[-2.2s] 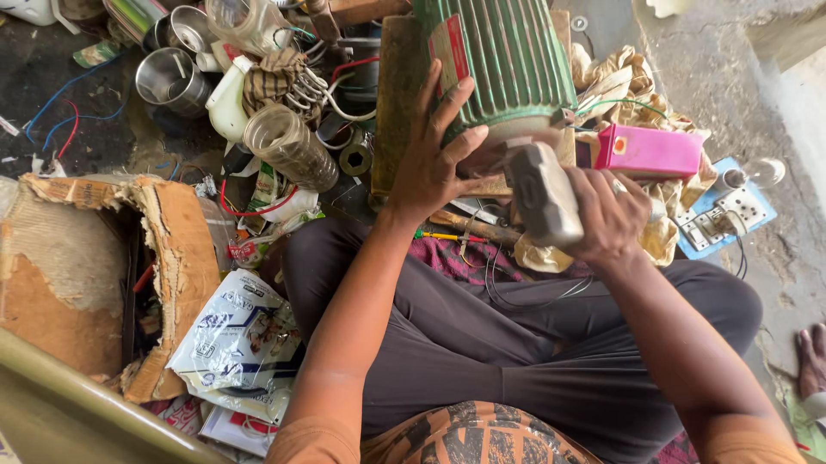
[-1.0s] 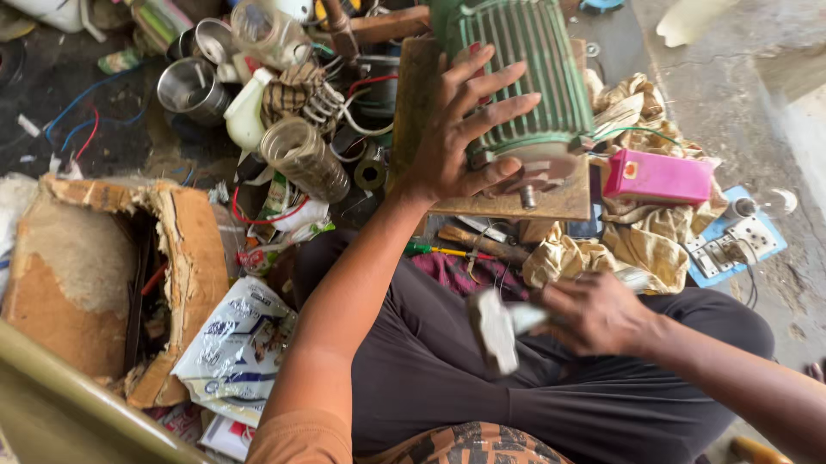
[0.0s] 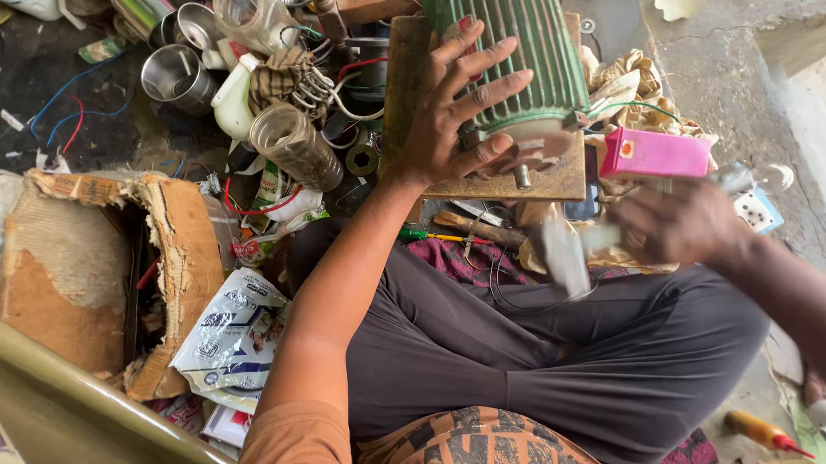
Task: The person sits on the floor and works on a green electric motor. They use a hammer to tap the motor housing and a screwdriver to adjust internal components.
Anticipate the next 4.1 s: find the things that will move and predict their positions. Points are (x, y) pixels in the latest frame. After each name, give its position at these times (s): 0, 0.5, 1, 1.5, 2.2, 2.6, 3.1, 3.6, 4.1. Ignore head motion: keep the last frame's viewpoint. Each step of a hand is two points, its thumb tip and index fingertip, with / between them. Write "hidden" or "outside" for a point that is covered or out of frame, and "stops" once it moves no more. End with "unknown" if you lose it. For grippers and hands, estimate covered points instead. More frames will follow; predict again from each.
steel hammer: (600, 240) (637, 240) (611, 200) (544, 266) (577, 226) (560, 249) (599, 187) (600, 262) (625, 233)
right hand: (612, 224)/(613, 212) (633, 237)/(648, 204) (616, 214)/(633, 194) (539, 277)/(565, 246) (573, 225)/(595, 202) (565, 251)/(583, 217) (595, 198)/(626, 185) (603, 262)/(608, 222) (603, 219)/(629, 210)

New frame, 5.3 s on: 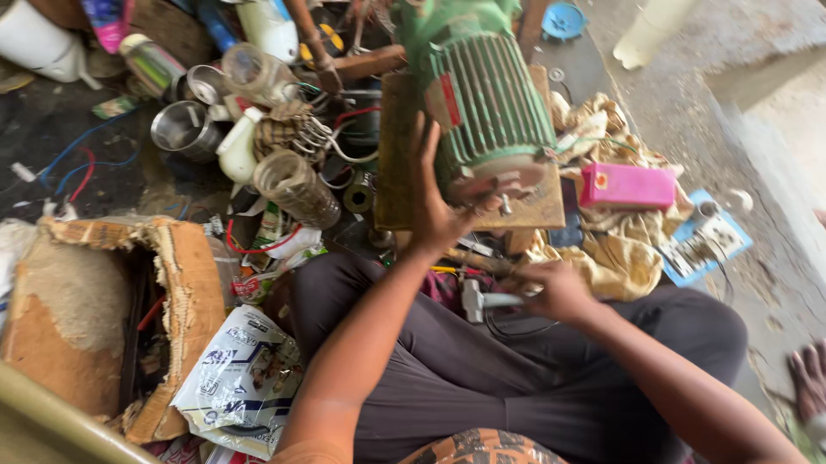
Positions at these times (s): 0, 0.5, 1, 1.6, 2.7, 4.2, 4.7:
green electric pump motor: (488, 98) (476, 91) (473, 91) (452, 108) (443, 104) stops
thin test lead wires: (519, 334) (519, 334) (519, 334) (519, 334) (519, 334) (545, 325) (528, 350)
left hand: (501, 202)/(433, 125) (511, 191)/(460, 137) (471, 170)/(461, 134) (333, 106)/(362, 92) (305, 143)/(311, 132) (545, 351)/(530, 353) (482, 301)/(499, 307)
right hand: (521, 304)/(513, 280) outside outside (529, 38)/(552, 23) (543, 251)/(550, 246) (523, 309)/(519, 299) (520, 383)/(508, 350)

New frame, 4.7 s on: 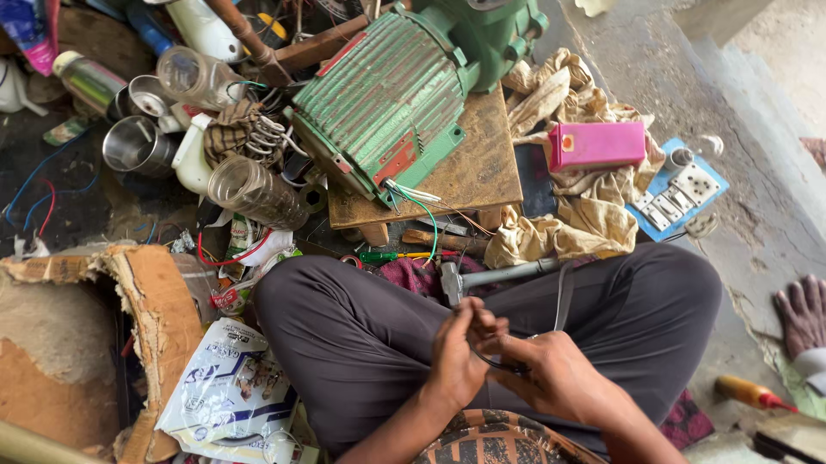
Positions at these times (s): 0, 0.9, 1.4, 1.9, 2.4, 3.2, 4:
thin test lead wires: (503, 354) (485, 354) (501, 370) (497, 361) (490, 344) (467, 336) (465, 347)
left hand: (460, 297)/(480, 301) (408, 331)/(430, 336) (427, 311)/(447, 326) (423, 305)/(444, 320) (402, 314)/(421, 312) (360, 336)/(385, 339) (386, 328)/(405, 324)
right hand: (502, 381)/(489, 348) (683, 285)/(687, 272) (699, 191)/(687, 184) (601, 178)/(606, 157) (700, 171)/(679, 155) (636, 204)/(651, 180) (646, 203)/(651, 186)

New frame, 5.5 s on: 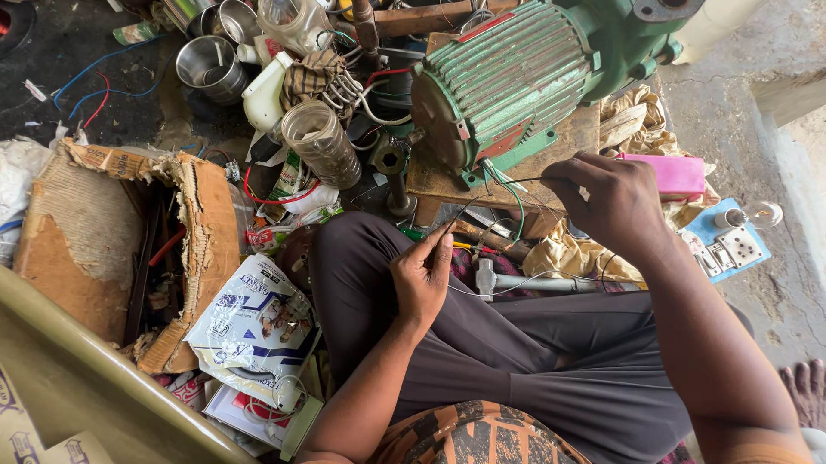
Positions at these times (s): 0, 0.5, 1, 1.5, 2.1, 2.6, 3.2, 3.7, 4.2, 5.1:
thin test lead wires: (480, 294) (480, 293) (479, 296) (479, 295) (480, 296) (481, 290) (488, 283) (558, 315) (570, 364) (553, 340)
left hand: (451, 237)/(451, 221) (452, 240)/(452, 225) (453, 241)/(455, 227) (451, 242)/(452, 229) (452, 242)/(452, 229) (452, 241)/(452, 224) (462, 227)/(461, 210) (495, 293)/(512, 289) (552, 322)/(561, 327) (433, 51)/(429, 17)
right hand: (545, 183)/(549, 178) (545, 169)/(547, 167) (533, 160)/(537, 156) (535, 167)/(538, 164) (551, 162)/(552, 158) (551, 155)/(551, 149) (550, 155)/(550, 149) (563, 294)/(571, 295) (689, 223)/(697, 219) (614, 266)/(611, 252)

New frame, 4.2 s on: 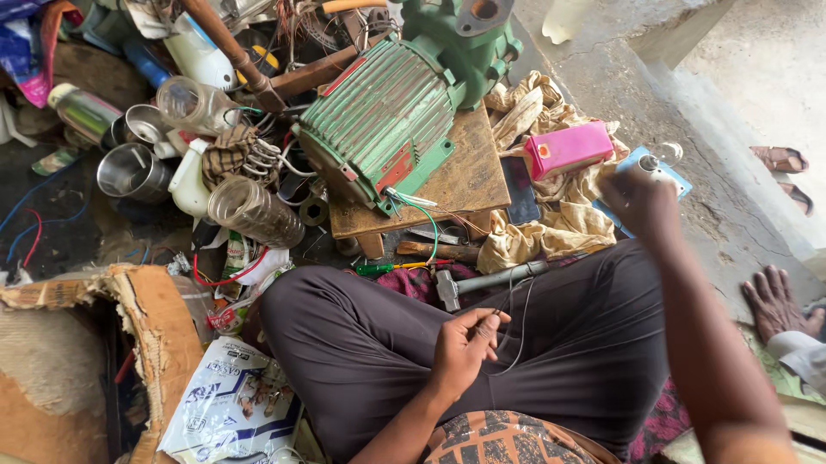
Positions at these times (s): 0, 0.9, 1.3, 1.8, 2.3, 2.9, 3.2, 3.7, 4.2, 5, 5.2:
green electric pump motor: (392, 111) (392, 111) (398, 111) (407, 105) (399, 111) (415, 122) (420, 119) (412, 124) stops
thin test lead wires: (514, 354) (439, 308) stops
left hand: (496, 315)/(508, 317) (289, 105)/(283, 74) (291, 120)/(302, 96) (296, 131)/(314, 100) (302, 146)/(314, 115) (361, 203)/(343, 179) (367, 207)/(349, 178) (361, 221)/(342, 191) stops
right hand: (601, 185)/(608, 178) (554, 240)/(548, 228) (433, 269)/(423, 259) (392, 240)/(394, 234) (455, 299)/(439, 277) (475, 256)/(480, 247) (442, 225)/(449, 217) (431, 210)/(440, 204) (438, 216)/(441, 209) (431, 215)/(450, 207) (430, 212)/(448, 213)

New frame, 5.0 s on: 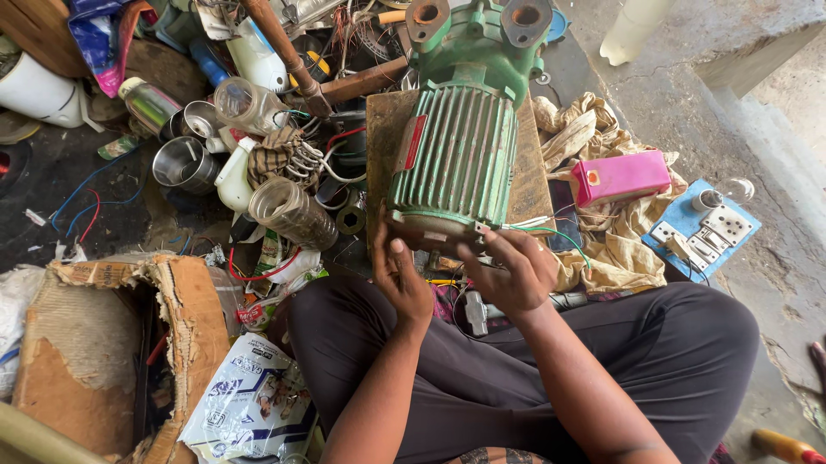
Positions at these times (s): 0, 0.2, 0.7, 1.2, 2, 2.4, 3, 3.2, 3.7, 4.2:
green electric pump motor: (462, 148) (461, 147) (463, 145) (462, 147) (463, 146) (465, 146) (476, 132) stops
black smartphone: (564, 217) (564, 217) (564, 217) (564, 217) (564, 217) (564, 217) (586, 214) (583, 236) (568, 321) (327, 456)
left hand: (395, 242)/(385, 209) (395, 242)/(384, 210) (395, 243)/(385, 210) (387, 244)/(383, 210) (386, 245)/(385, 208) (348, 214)/(378, 195) (320, 129)/(342, 115) (288, 220)/(313, 207) (427, 417)/(425, 366) (313, 463)/(318, 436)
right hand: (469, 240)/(491, 234) (468, 236)/(487, 240) (474, 239)/(486, 234) (464, 244)/(490, 239) (475, 236)/(489, 246) (475, 240)/(499, 240) (578, 202)/(606, 194) (559, 224)/(583, 205) (531, 320)/(592, 305) (429, 429)/(418, 401)

